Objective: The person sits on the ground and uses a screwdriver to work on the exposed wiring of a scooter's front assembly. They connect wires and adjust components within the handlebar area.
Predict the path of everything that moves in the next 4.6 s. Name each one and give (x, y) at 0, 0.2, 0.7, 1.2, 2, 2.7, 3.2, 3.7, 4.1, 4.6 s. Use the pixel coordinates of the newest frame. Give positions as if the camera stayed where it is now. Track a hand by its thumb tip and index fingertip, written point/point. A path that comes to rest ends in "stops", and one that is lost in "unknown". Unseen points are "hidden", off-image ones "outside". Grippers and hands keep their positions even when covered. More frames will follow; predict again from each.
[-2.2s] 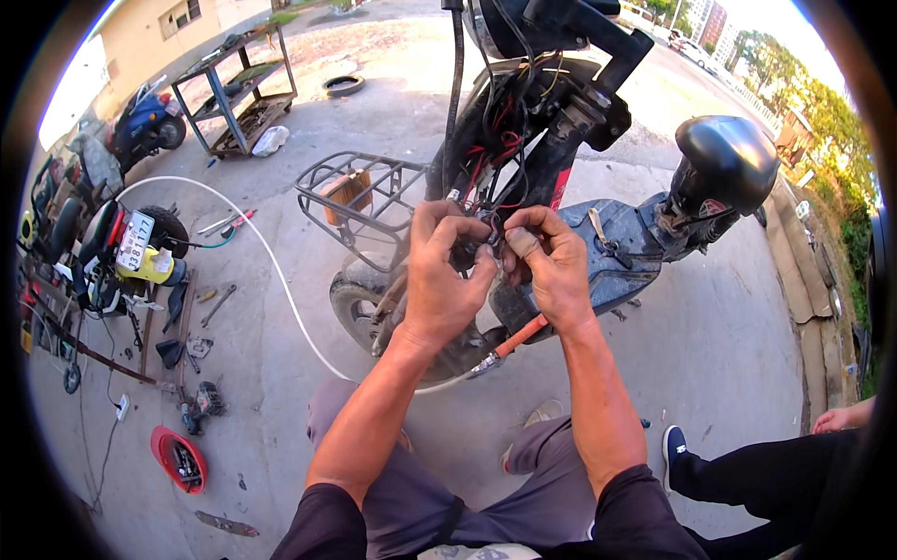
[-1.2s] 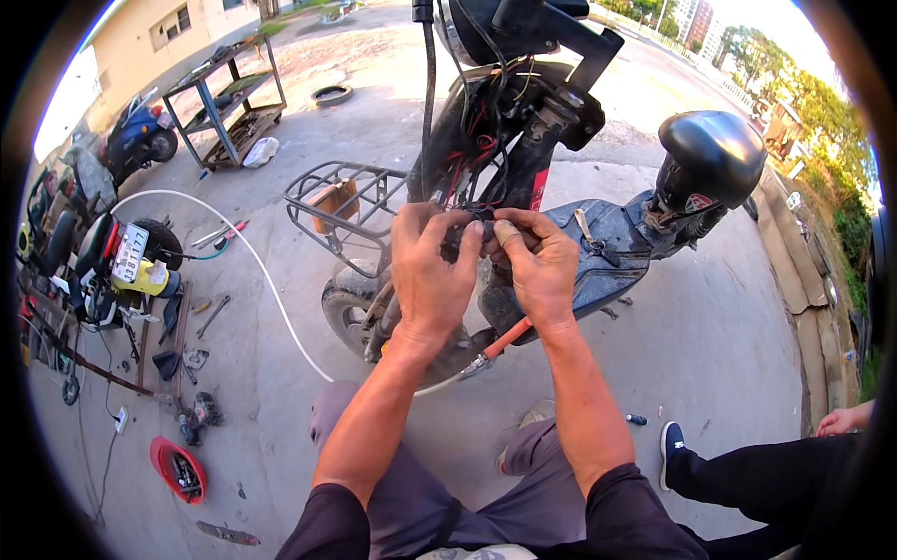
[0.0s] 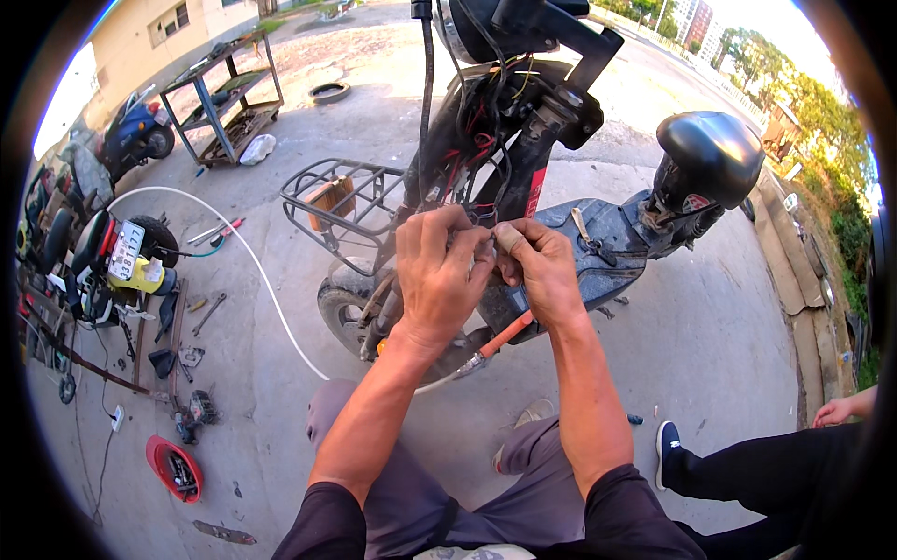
left hand: (480, 246)/(481, 235) (477, 247)/(477, 230) (476, 248)/(474, 220) (471, 233)/(463, 210) (459, 236)/(454, 219) (462, 236)/(457, 217) stops
right hand: (500, 228)/(490, 237) (505, 226)/(495, 231) (513, 221)/(502, 223) (506, 223)/(499, 224) (493, 228)/(488, 221) (487, 216)/(485, 222) (486, 219)/(489, 224) stops

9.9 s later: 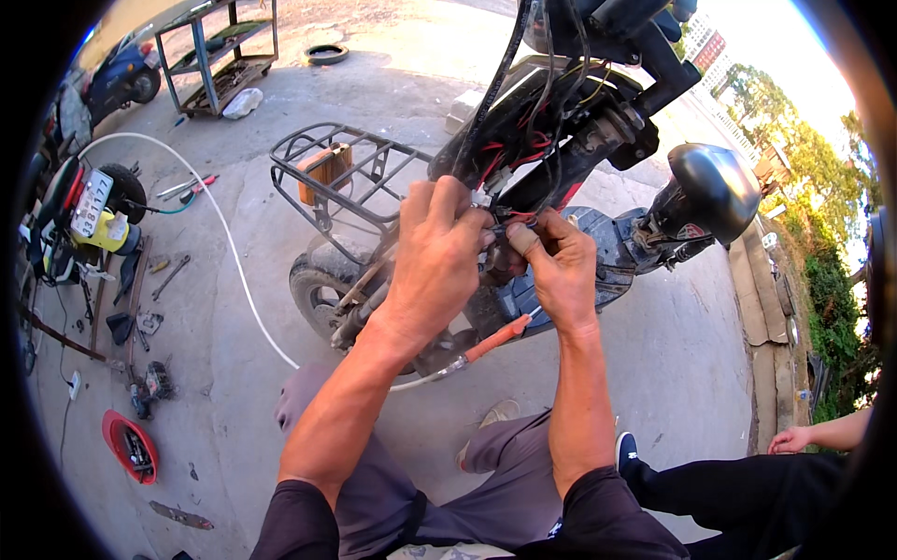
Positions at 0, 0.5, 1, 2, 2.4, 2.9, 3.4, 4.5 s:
right hand: (512, 228)/(518, 241) (508, 224)/(511, 244) (519, 217)/(514, 240) (506, 243)/(506, 231) (511, 242)/(513, 238) (511, 245)/(510, 235) (517, 241)/(517, 230) (497, 235)/(499, 239)

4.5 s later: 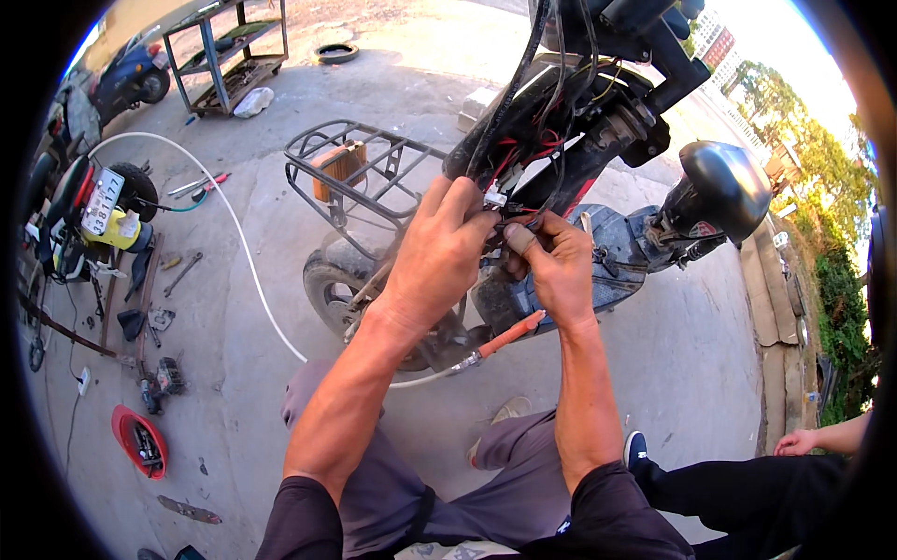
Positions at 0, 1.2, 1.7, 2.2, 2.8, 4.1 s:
left hand: (482, 234)/(492, 216) (489, 242)/(492, 218) (481, 225)/(487, 202) (461, 218)/(465, 195) (472, 233)/(483, 212) (481, 243)/(490, 218)
right hand: (510, 231)/(511, 235) (535, 221)/(524, 219) (547, 242)/(552, 228) (556, 246)/(539, 229) (503, 248)/(514, 225) (511, 234)/(533, 224)

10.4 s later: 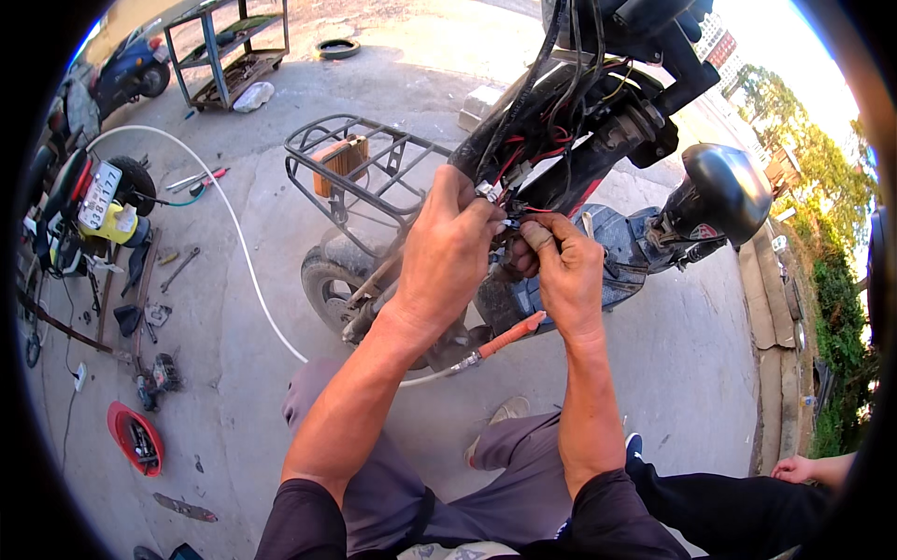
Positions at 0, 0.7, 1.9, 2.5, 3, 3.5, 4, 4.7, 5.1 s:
scooter wire bundle with plastic connectors: (513, 218) (512, 218) (502, 218) (503, 209) (493, 216) (500, 219) (513, 222) (509, 219) (517, 216)
left hand: (488, 225)/(492, 213) (490, 229)/(492, 217) (484, 236)/(485, 225) (483, 218)/(481, 179) (435, 181)/(449, 182) (439, 196)/(448, 194) (488, 217)/(490, 189) (485, 206)/(483, 189) (493, 202)/(485, 190)
right hand: (529, 225)/(520, 226) (527, 230)/(522, 226) (513, 238)/(516, 232) (535, 209)/(541, 207) (551, 213)/(546, 215) (551, 218)/(544, 223) (545, 231)/(543, 231) (542, 236)/(542, 236) (551, 230)/(551, 230)

